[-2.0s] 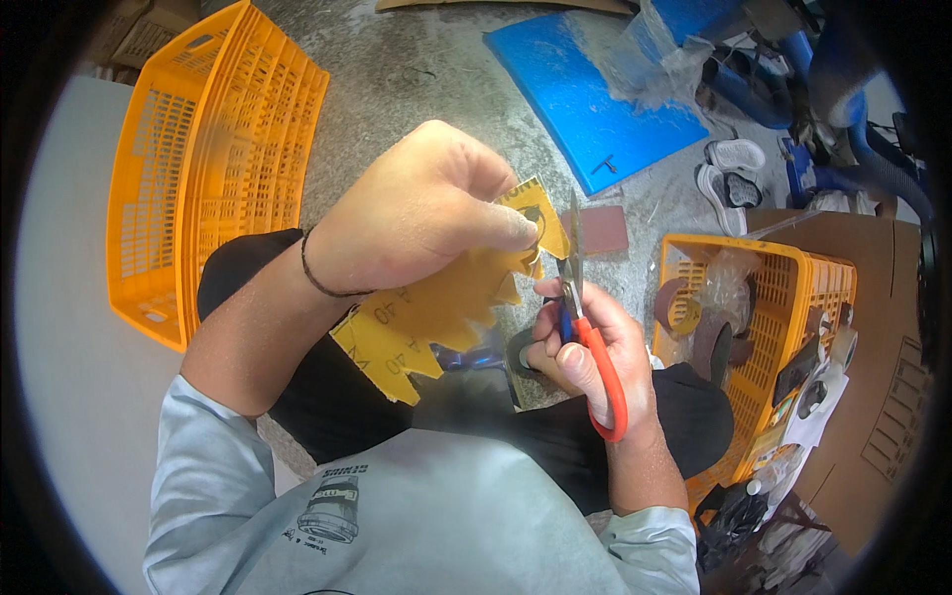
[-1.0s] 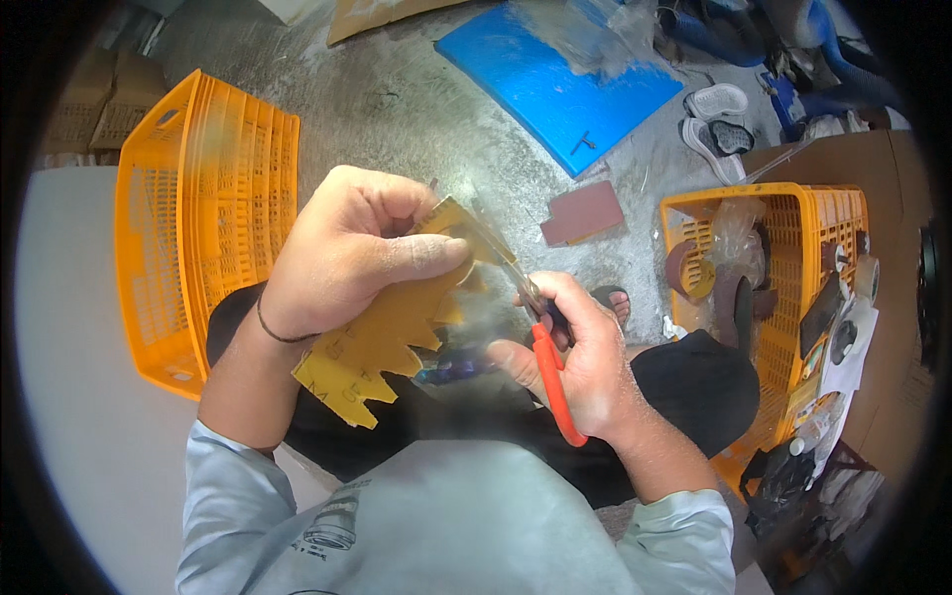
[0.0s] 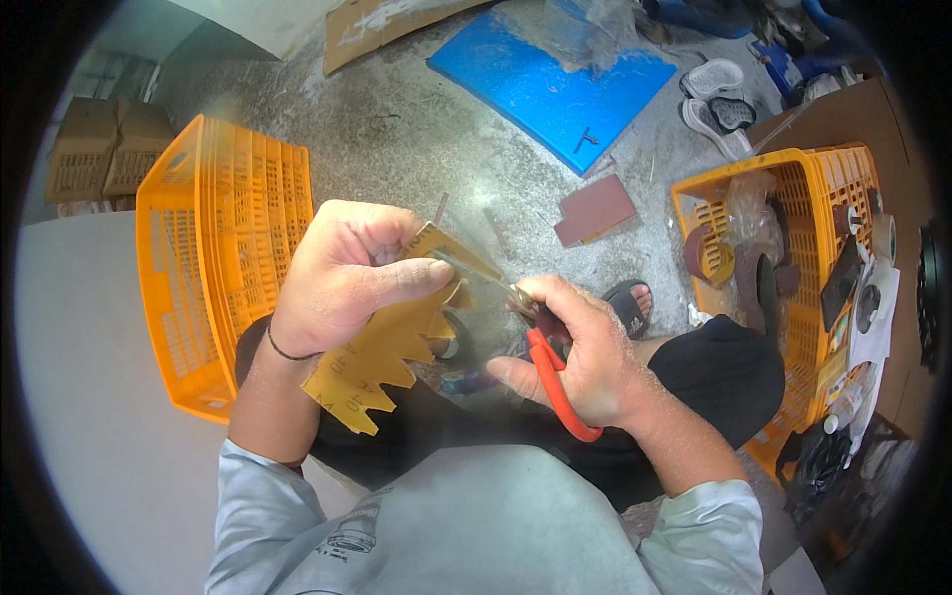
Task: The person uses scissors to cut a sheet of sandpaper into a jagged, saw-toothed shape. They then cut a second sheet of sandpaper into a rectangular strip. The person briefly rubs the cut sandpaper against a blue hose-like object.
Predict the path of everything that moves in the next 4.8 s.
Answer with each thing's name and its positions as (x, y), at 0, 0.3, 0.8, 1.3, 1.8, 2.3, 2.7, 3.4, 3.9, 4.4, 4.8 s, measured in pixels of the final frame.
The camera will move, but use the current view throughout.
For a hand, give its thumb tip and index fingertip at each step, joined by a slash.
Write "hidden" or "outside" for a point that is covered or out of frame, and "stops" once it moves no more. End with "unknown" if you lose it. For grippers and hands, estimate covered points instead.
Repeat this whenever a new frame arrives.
scissors with red and blue handles: (533, 324) (535, 324) (531, 319) (531, 320) (530, 321) (529, 317) (528, 319) (569, 270) (557, 267) (569, 256) (583, 232)
saw-toothed sandpaper with yellow backing: (387, 332) (387, 333) (388, 336) (390, 341) (389, 344) (386, 341) (389, 347) (397, 333) (484, 338) (457, 343) (484, 317)
left hand: (448, 271)/(453, 267) (448, 270)/(451, 269) (446, 271)/(445, 277) (448, 279)/(455, 277) (447, 286)/(461, 276) (451, 275)/(459, 278) (454, 288)/(466, 281) (449, 267)/(458, 270) (497, 273)/(474, 289) (487, 283)/(466, 282) (497, 255)/(487, 253)
right hand: (502, 366)/(516, 302) (506, 353)/(520, 302) (503, 349)/(517, 292) (506, 349)/(518, 294) (503, 350)/(517, 294) (510, 342)/(518, 287) (502, 352)/(516, 294) (529, 283)/(544, 242) (529, 285)/(538, 233) (538, 298)/(540, 247) (529, 261)/(554, 211)

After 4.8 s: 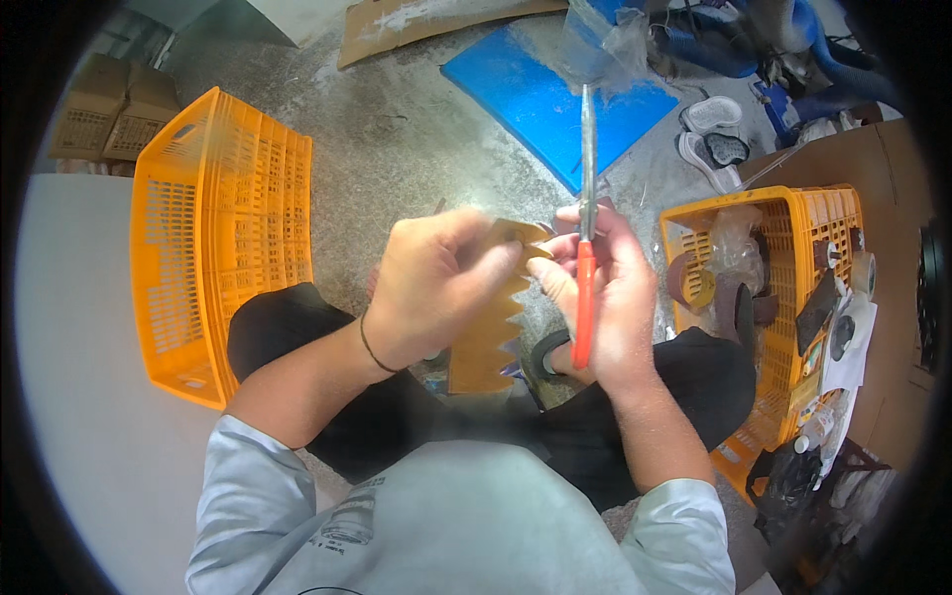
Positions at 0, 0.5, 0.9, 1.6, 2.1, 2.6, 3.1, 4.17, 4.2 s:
scissors with red and blue handles: (586, 242) (616, 233) (678, 210) (613, 249) (700, 218) (613, 251) (601, 248) (655, 243) (666, 242)
saw-toothed sandpaper with yellow backing: (488, 312) (497, 321) (442, 287) (489, 323) (420, 260) (508, 297) (490, 263) (492, 325) (493, 327)
left hand: (506, 256)/(497, 254) (506, 264)/(501, 266) (459, 202)/(469, 202) (517, 256)/(536, 246) (429, 175)/(454, 161) (527, 257)/(562, 235) (494, 223)/(493, 214) (519, 293)/(528, 290) (521, 297)/(531, 294)
right hand: (535, 264)/(561, 222) (555, 256)/(580, 202) (635, 208)/(649, 172) (553, 295)/(569, 225) (658, 228)/(665, 184) (545, 288)/(568, 223) (547, 272)/(570, 225) (608, 262)/(625, 213) (606, 265)/(625, 215)

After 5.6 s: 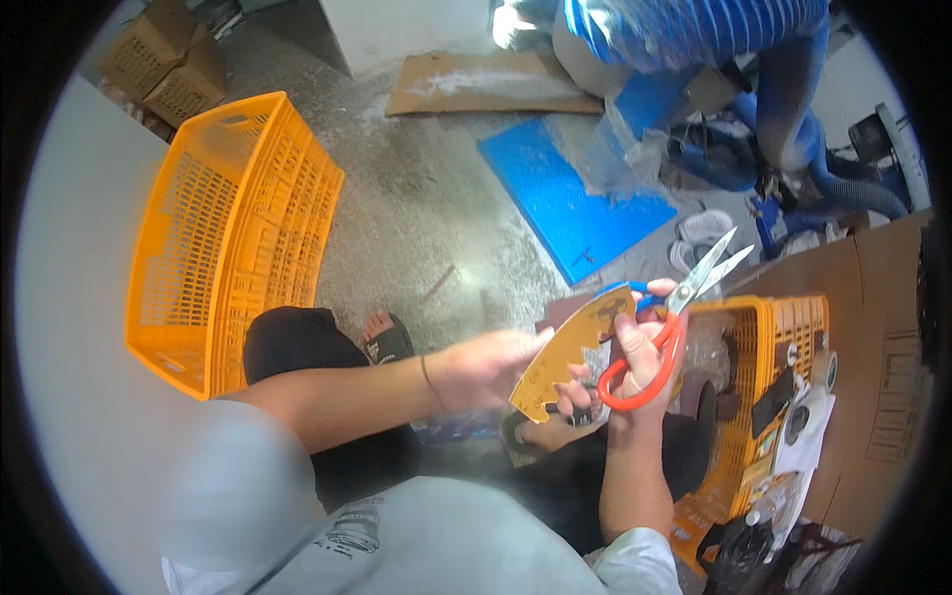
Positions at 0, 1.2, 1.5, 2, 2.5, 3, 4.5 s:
scissors with red and blue handles: (666, 315) (607, 256) (582, 256) (572, 257) (571, 257) (563, 258) (624, 127)
saw-toothed sandpaper with yellow backing: (568, 350) (534, 22) (544, 15) (543, 15) (514, 13) (524, 10) (513, 22)
left hand: (556, 339)/(584, 369) (505, 39)/(520, 33) (535, 54)/(533, 32) (520, 35)/(537, 32) (502, 26)/(511, 28) (515, 25)/(519, 24) (497, 35)/(504, 31)
right hand: (619, 320)/(653, 283) (572, 271)/(596, 242) (547, 271)/(568, 239) (536, 275)/(560, 242) (537, 280)/(554, 244) (525, 278)/(545, 248) (609, 155)/(617, 87)

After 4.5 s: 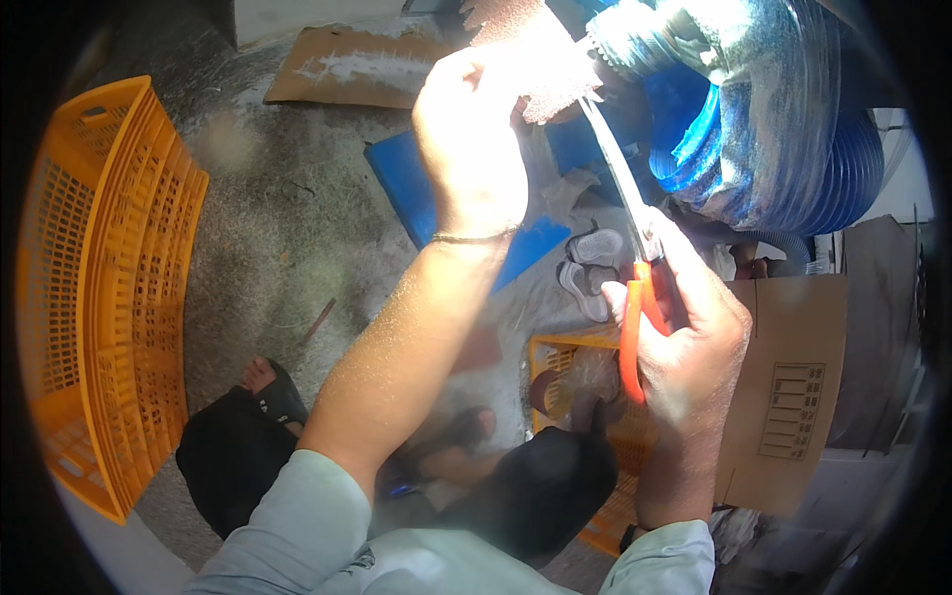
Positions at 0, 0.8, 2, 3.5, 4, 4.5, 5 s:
scissors with red and blue handles: (646, 268) (650, 251) (648, 242) (677, 240) (663, 244) stops
saw-toothed sandpaper with yellow backing: (533, 52) (535, 54) (547, 67) (571, 60) (563, 61) stops
left hand: (502, 64)/(510, 59) (502, 66)/(497, 51) (518, 72)/(507, 57) (565, 111)/(548, 64) (557, 110)/(541, 63) stops
right hand: (613, 291)/(653, 214) (631, 278)/(655, 203) (631, 261)/(655, 203) (651, 268)/(672, 195) (651, 271)/(669, 202) (640, 267)/(665, 194) (638, 266)/(662, 196)

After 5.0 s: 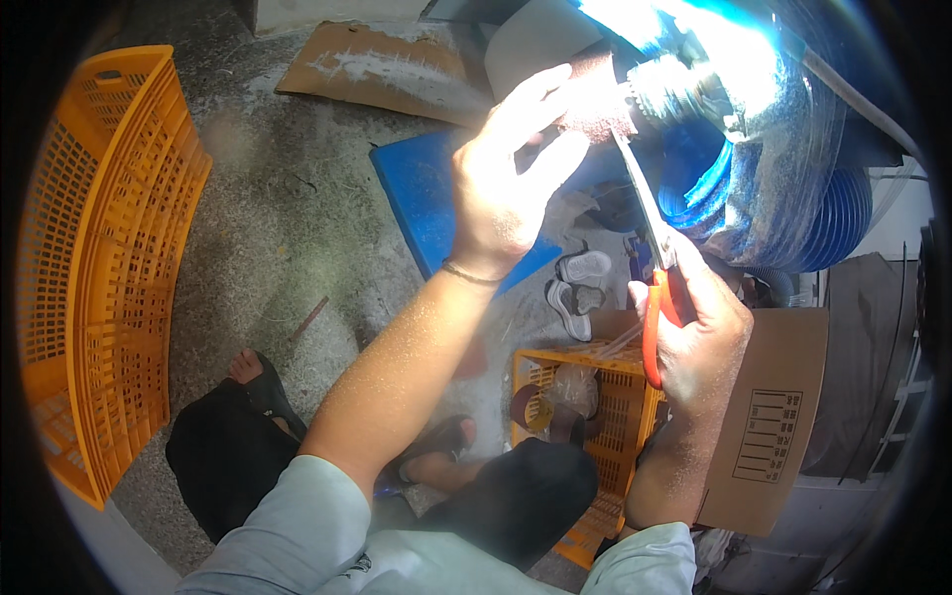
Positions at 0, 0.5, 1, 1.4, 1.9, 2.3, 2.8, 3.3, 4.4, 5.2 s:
scissors with red and blue handles: (660, 268) (615, 288) (504, 469) (478, 488) (481, 482) (479, 483) (480, 480) (484, 485) (481, 483) (377, 391)
saw-toothed sandpaper with yellow backing: (595, 97) (521, 113) (456, 280) (441, 332) (443, 324) (440, 330) (446, 336) (449, 345) (449, 358) (398, 321)
left hand: (580, 141)/(572, 95) (482, 133)/(481, 82) (519, 409)/(498, 425) (501, 437)/(489, 447) (488, 439)/(474, 449) (491, 442)/(479, 447) (484, 449)/(471, 456) (498, 458)/(491, 460) (493, 465)/(487, 470) (455, 449)/(439, 483)
right hand: (640, 290)/(668, 229) (593, 305)/(617, 247) (476, 489)/(491, 438) (460, 509)/(462, 465) (468, 504)/(454, 463) (466, 502)/(455, 466) (464, 499)/(456, 463) (467, 502)/(457, 473) (460, 503)/(454, 473) (375, 395)/(394, 371)

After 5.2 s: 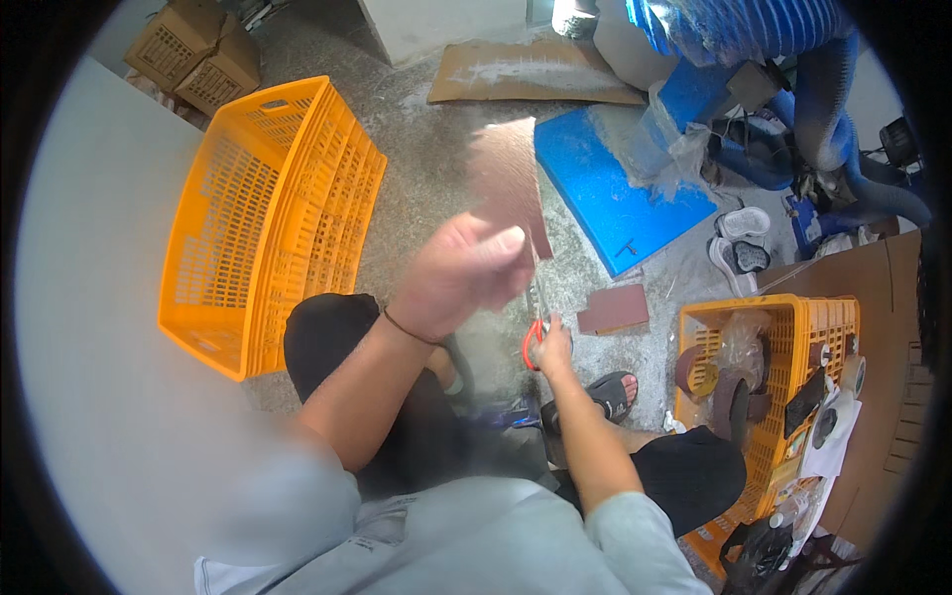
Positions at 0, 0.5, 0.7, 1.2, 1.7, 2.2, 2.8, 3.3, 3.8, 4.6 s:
scissors with red and blue handles: (537, 330) (538, 354) stops
saw-toothed sandpaper with yellow backing: (507, 186) (502, 199) (490, 215) (490, 281) (642, 337) (790, 448) (810, 457) (793, 469) stops
left hand: (519, 230)/(514, 277) (511, 233)/(512, 267) (463, 252)/(456, 284) (466, 377)/(465, 387) (604, 407)/(609, 407) (574, 331)/(572, 334) (540, 331)/(553, 301) (532, 333)/(544, 306) (520, 344)/(535, 323) (533, 328)/(535, 321)
right hand: (534, 334)/(554, 314) (522, 238)/(512, 251) (524, 257)/(524, 262) (615, 296)/(625, 294) (692, 365)/(676, 368) (815, 451)/(808, 453) (814, 455)/(822, 451) (661, 435)/(657, 433) (645, 409)/(642, 409) (691, 431)/(689, 428)

